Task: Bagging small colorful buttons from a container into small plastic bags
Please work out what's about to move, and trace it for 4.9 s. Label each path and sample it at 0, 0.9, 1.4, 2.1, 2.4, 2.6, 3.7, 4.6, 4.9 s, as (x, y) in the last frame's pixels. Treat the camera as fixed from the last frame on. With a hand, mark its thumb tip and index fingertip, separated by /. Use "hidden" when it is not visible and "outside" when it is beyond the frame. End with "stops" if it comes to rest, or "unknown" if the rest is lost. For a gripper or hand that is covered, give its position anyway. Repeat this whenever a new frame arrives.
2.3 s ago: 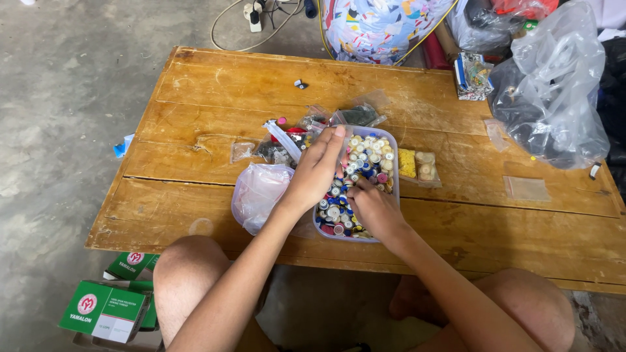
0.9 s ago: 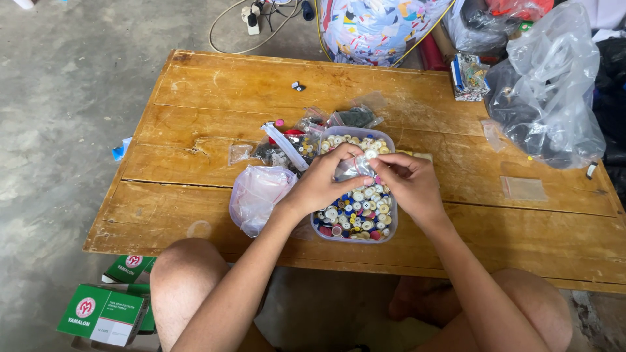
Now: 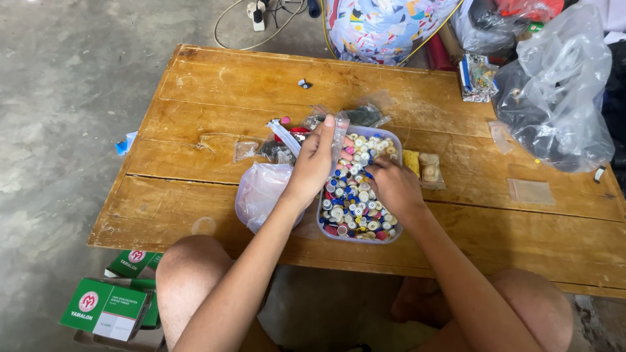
small clear zip bag: (339, 137) (342, 141) (346, 142) (365, 167) (363, 166) (361, 164) (380, 147) (349, 138) (352, 141)
blue button: hidden hidden hidden (396, 154) (380, 156) (379, 155) hidden hidden hidden
left hand: (330, 117)/(348, 132) (333, 119)/(351, 137) (340, 123)/(356, 139) (388, 180)/(384, 155) (390, 179)/(388, 154) (385, 174)/(385, 153) (374, 165)/(376, 156) (359, 142)/(366, 132) (365, 145)/(370, 141)
right hand: (369, 183)/(368, 174) (375, 183)/(372, 178) (375, 179)/(373, 180) (393, 159)/(397, 147) (380, 161)/(379, 151) (380, 159)/(373, 153) (394, 150)/(395, 153) (341, 204)/(339, 192) (348, 194)/(347, 191)

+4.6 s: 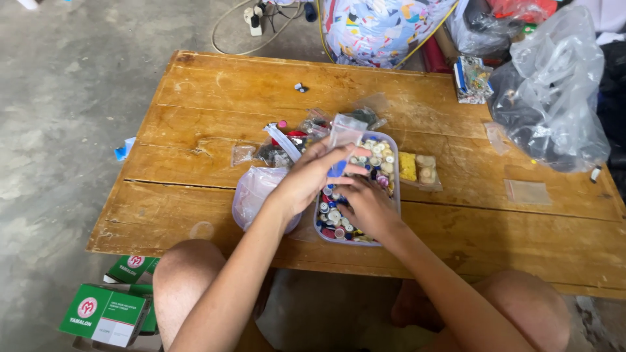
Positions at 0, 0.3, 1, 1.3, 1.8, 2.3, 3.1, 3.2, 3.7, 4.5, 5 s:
small clear zip bag: (343, 142) (347, 144) (363, 163) (361, 162) (359, 165) (360, 163) (343, 144) (345, 146) (343, 143) (347, 147) (338, 146)
blue button: hidden hidden (391, 149) (375, 158) (378, 159) (378, 158) hidden hidden hidden hidden hidden
left hand: (354, 145)/(360, 135) (359, 148)/(365, 144) (370, 156)/(367, 163) (372, 153)/(372, 160) (372, 161)/(376, 164) (370, 159)/(376, 163) (335, 126)/(352, 157) (336, 127)/(353, 158) (334, 125)/(351, 153) (339, 129)/(353, 158) (328, 126)/(349, 151)
right hand: (338, 207)/(336, 195) (345, 197)/(344, 194) (392, 158)/(397, 150) (378, 165)/(381, 155) (379, 169)/(384, 160) (381, 167)/(388, 159) (380, 191)/(374, 183) (388, 167)/(390, 152) (337, 208)/(336, 197) (339, 207)/(337, 206) (339, 207)/(342, 208)

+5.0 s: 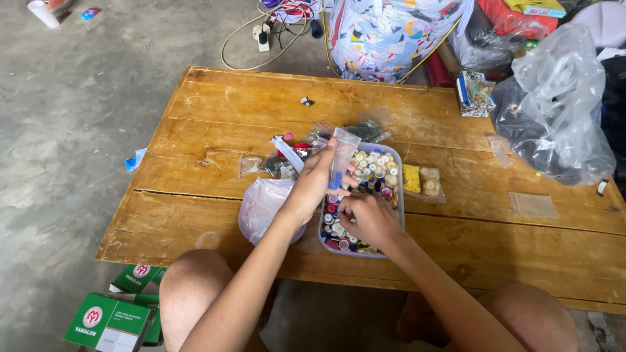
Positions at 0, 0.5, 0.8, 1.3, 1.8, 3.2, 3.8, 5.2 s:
left hand: (333, 137)/(353, 161) (336, 136)/(352, 151) (338, 138)/(354, 151) (338, 137)/(355, 154) (338, 136)/(355, 157) (339, 137)/(355, 156) (337, 139)/(353, 158) (349, 146)/(352, 147)
right hand: (343, 216)/(346, 217) (344, 213)/(345, 211) (341, 213)/(343, 210) (334, 218)/(337, 210) stops

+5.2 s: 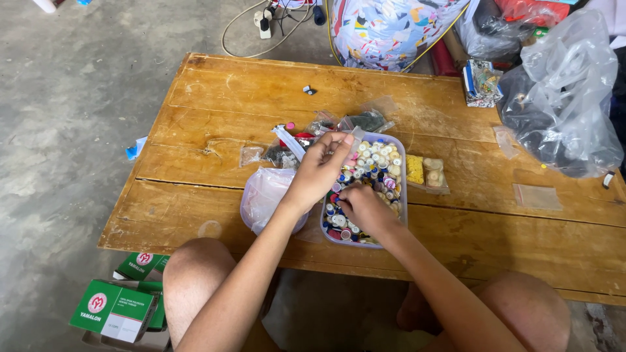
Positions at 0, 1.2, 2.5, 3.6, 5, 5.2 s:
small clear zip bag: (348, 147) (364, 188) (332, 116) (352, 127) (364, 158) (363, 158)
left hand: (352, 137)/(356, 139) (376, 171)/(387, 173) (326, 104)/(338, 109) (357, 121)/(355, 109) (374, 172)/(364, 146) (376, 172)/(366, 145)
right hand: (340, 207)/(338, 205) (386, 183)/(384, 170) (359, 203)/(358, 195) (349, 216)/(341, 210) (384, 151)/(380, 145) (381, 154)/(382, 156)

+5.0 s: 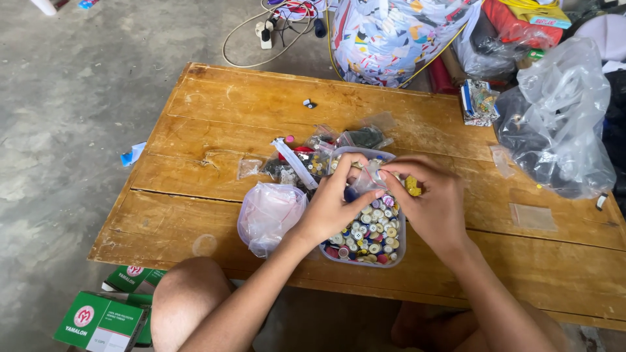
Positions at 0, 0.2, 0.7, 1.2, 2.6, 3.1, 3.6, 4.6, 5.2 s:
small clear zip bag: (365, 180) (363, 179) (380, 165) (368, 206) (343, 163) (340, 164) (347, 167) (341, 157) (337, 155)
left hand: (374, 193)/(364, 167) (376, 193)/(367, 166) (372, 189)/(363, 163) (369, 176)/(375, 187) (338, 142)/(354, 150) (334, 141)/(354, 155) (357, 164)/(361, 152) (337, 146)/(349, 147) (350, 152)/(355, 157)
right hand: (385, 173)/(381, 168) (382, 177)/(383, 179) (396, 163)/(403, 162) (380, 188)/(374, 180) (341, 244)/(338, 238) (349, 228)/(342, 217) (339, 238)/(337, 230) (377, 200)/(373, 198) (347, 238)/(347, 234)

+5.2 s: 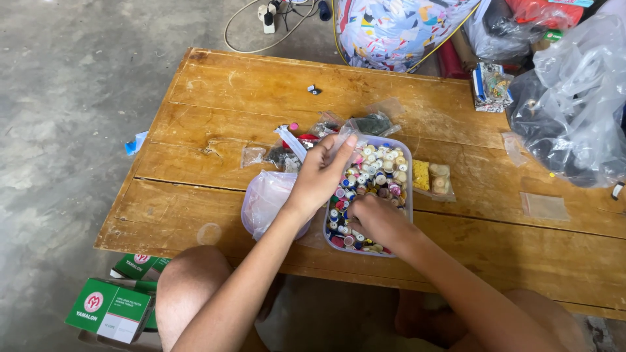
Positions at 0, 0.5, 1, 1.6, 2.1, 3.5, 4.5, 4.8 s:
small clear zip bag: (342, 142) (345, 147) (350, 158) (352, 157) (351, 158) (358, 169) (366, 179) (361, 181)
blue button: hidden hidden hidden hidden hidden (386, 160) (380, 164) (371, 176)
left hand: (356, 139)/(361, 144) (359, 139)/(364, 148) (363, 156)/(355, 158) (368, 158)/(354, 151) (365, 158)/(355, 154) (373, 173)/(378, 158) (385, 195)/(377, 178) (380, 199)/(373, 175)
right hand: (352, 227)/(352, 223) (355, 230)/(349, 225) (356, 215)/(351, 212) (352, 219)/(344, 212) (355, 221)/(349, 217) (392, 168)/(391, 161) (385, 175)/(385, 163) (376, 185)/(374, 176)

